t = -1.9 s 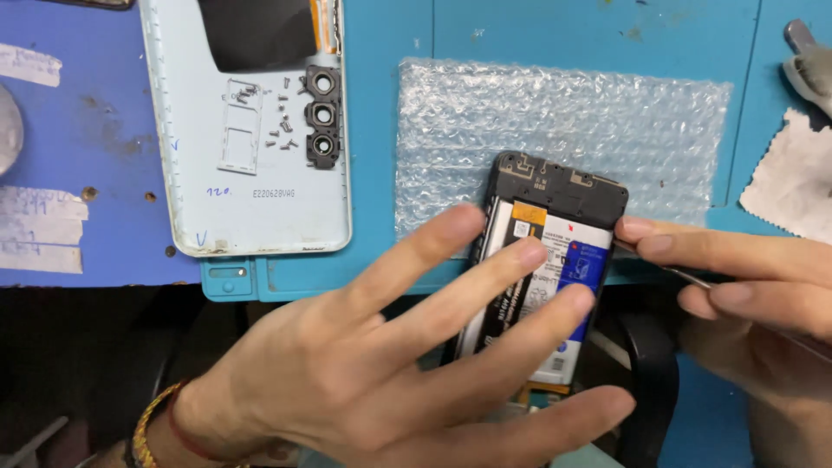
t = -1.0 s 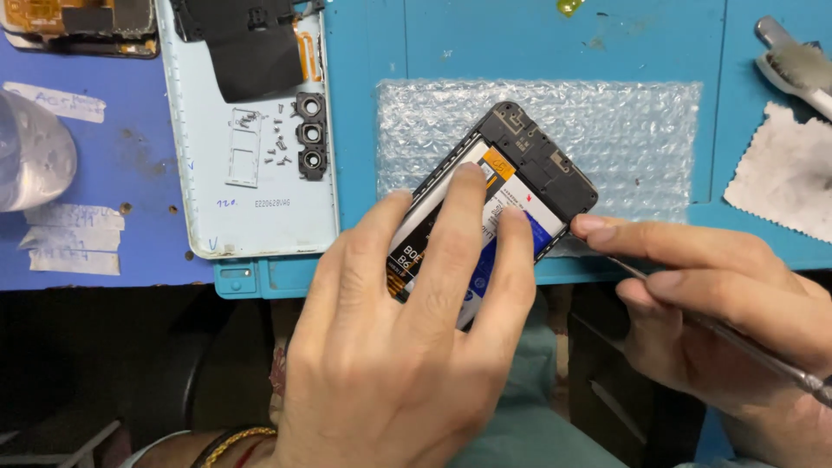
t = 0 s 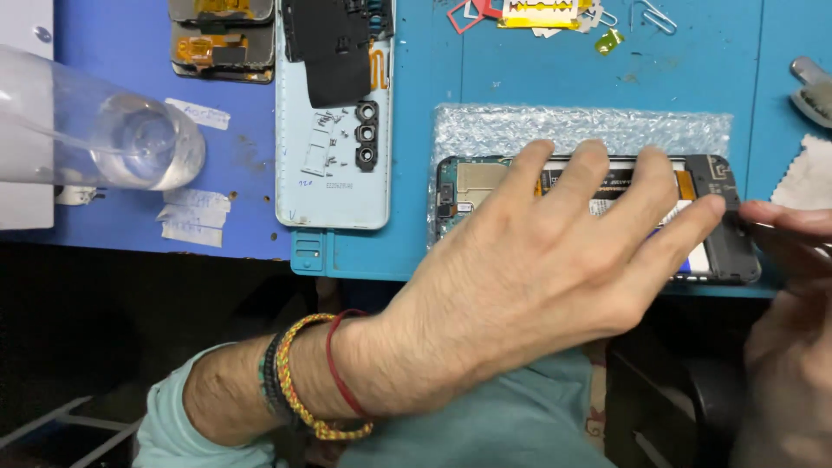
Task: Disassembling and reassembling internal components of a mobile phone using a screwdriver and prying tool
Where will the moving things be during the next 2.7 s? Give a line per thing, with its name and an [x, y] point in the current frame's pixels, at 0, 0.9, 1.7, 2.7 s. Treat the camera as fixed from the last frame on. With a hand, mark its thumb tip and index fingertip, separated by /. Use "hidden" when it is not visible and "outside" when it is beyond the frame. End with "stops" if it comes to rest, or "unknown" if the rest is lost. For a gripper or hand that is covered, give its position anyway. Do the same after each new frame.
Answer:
opened phone with exposed battery: [595, 216] [621, 166] [618, 162] [595, 198]
black plastic speaker cover: [723, 218] [759, 213] [759, 214] [717, 229]
left hand: [649, 217]/[697, 185] [762, 143]/[736, 185] [756, 140]/[736, 178] [724, 240]/[716, 228]
right hand: [795, 247]/[779, 221] outside outside/[799, 250] outside

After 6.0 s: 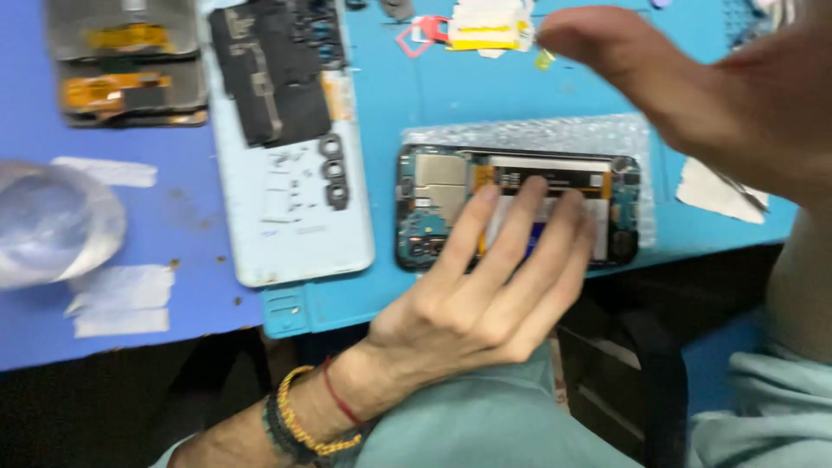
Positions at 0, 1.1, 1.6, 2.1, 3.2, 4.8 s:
dark precision screwdriver: hidden hidden [784, 66] [798, 135] [704, 175] hidden
left hand: [580, 271]/[590, 220] [588, 231]/[602, 205] [589, 237]/[602, 208] [581, 243]/[591, 207] [593, 227]/[590, 201] [597, 235]/[599, 205]
right hand: [580, 40]/[558, 40] [757, 113]/[760, 91] [775, 92]/[800, 58] outside/[792, 115] [760, 191]/[747, 127] unknown

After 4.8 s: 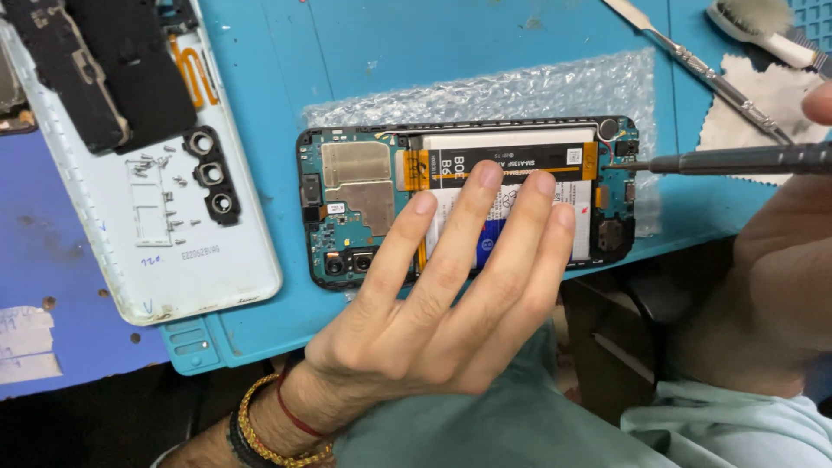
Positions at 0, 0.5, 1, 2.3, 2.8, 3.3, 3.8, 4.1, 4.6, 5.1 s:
opened phone with exposed battery: [468, 202] [460, 205] [460, 206] [464, 201] [489, 198] [409, 203] [505, 169] [506, 181] [477, 168] [477, 168]
dark precision screwdriver: hidden [737, 156] [730, 175] hidden [686, 223] [615, 148] [513, 39] outside [503, 166] [465, 151]
left hand: [563, 247]/[566, 206] [562, 250]/[575, 208] [561, 245]/[574, 209] [560, 248]/[572, 207] [574, 261]/[579, 214] [507, 290]/[520, 267] [526, 316]/[544, 247] [540, 316]/[561, 248] [492, 428]/[521, 373] [505, 447]/[490, 399]

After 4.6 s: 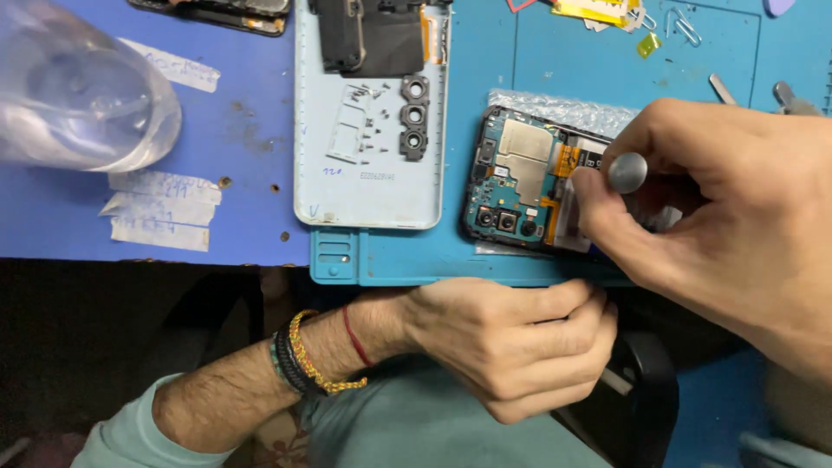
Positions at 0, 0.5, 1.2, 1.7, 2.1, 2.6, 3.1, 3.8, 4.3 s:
opened phone with exposed battery: [572, 185] [572, 185] [572, 185] [572, 185] [572, 185] [572, 185] [572, 185] [572, 185] [563, 207]
dark precision screwdriver: [640, 172] [600, 157] [599, 190] [598, 214] [586, 193] hidden hidden [747, 271] [830, 255]
left hand: [590, 376]/[602, 345] [587, 400]/[558, 370] [573, 414]/[555, 364] [580, 384]/[554, 371] [576, 383]/[550, 370] [579, 376]/[557, 360] [599, 396]/[580, 368] [619, 236]/[577, 220] [776, 298]/[705, 176]
right hand: [586, 158]/[632, 190] [572, 157]/[625, 190] [575, 161]/[635, 165] [568, 191]/[598, 233] [577, 198]/[594, 211] [599, 182]/[648, 199] unknown

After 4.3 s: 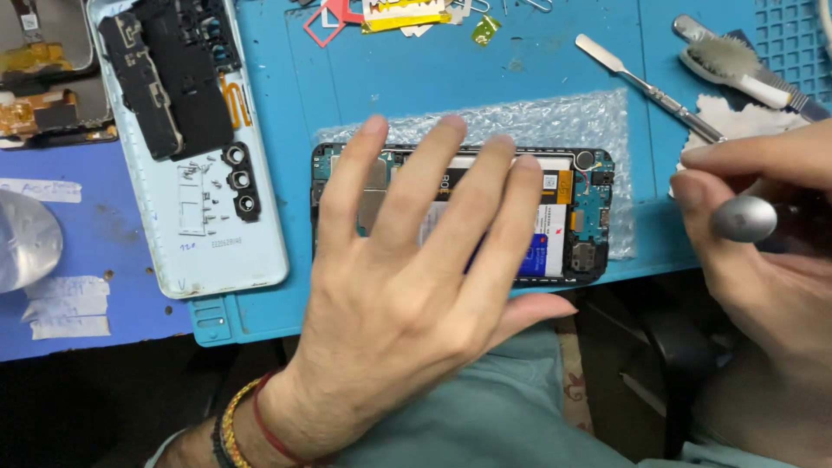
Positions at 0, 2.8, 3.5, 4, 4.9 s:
opened phone with exposed battery: [462, 213] [463, 217] [452, 218] [439, 223] [446, 207]
metal prying tool: [663, 100] [663, 100] [697, 96] outside [695, 303]
dark precision screwdriver: [767, 221] [825, 37] [808, 55] stops
left hand: [591, 316]/[527, 174] [631, 294]/[566, 175] [624, 280]/[549, 155] [617, 287]/[537, 161] [610, 273]/[544, 156]
right hand: [673, 188]/[691, 158] [824, 64]/[820, 2] [713, 115]/[727, 96] outside [646, 296]/[661, 258]

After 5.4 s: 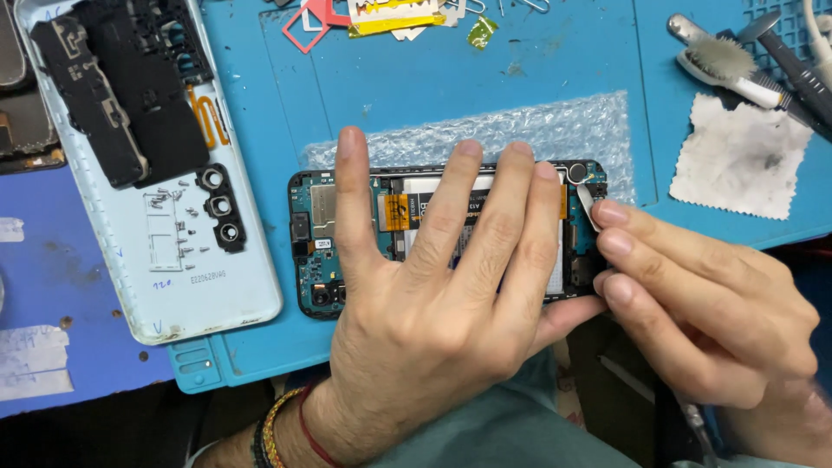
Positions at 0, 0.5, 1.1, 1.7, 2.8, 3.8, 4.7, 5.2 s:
metal prying tool: [643, 319] [692, 304] [682, 316] [695, 284] [627, 334] [645, 328] [647, 335] [695, 358]
left hand: [620, 298]/[543, 171] [622, 293]/[540, 176] [620, 299]/[538, 178] [623, 289]/[537, 176] [613, 304]/[545, 173] [627, 288]/[566, 170] [625, 283]/[564, 168] [630, 288]/[553, 168]
right hand: [621, 279]/[618, 241] [658, 324]/[660, 274] [660, 339]/[651, 270] [683, 296]/[646, 214] [613, 261]/[613, 222] [624, 265]/[623, 240] [617, 276]/[609, 263] [648, 326]/[653, 288]

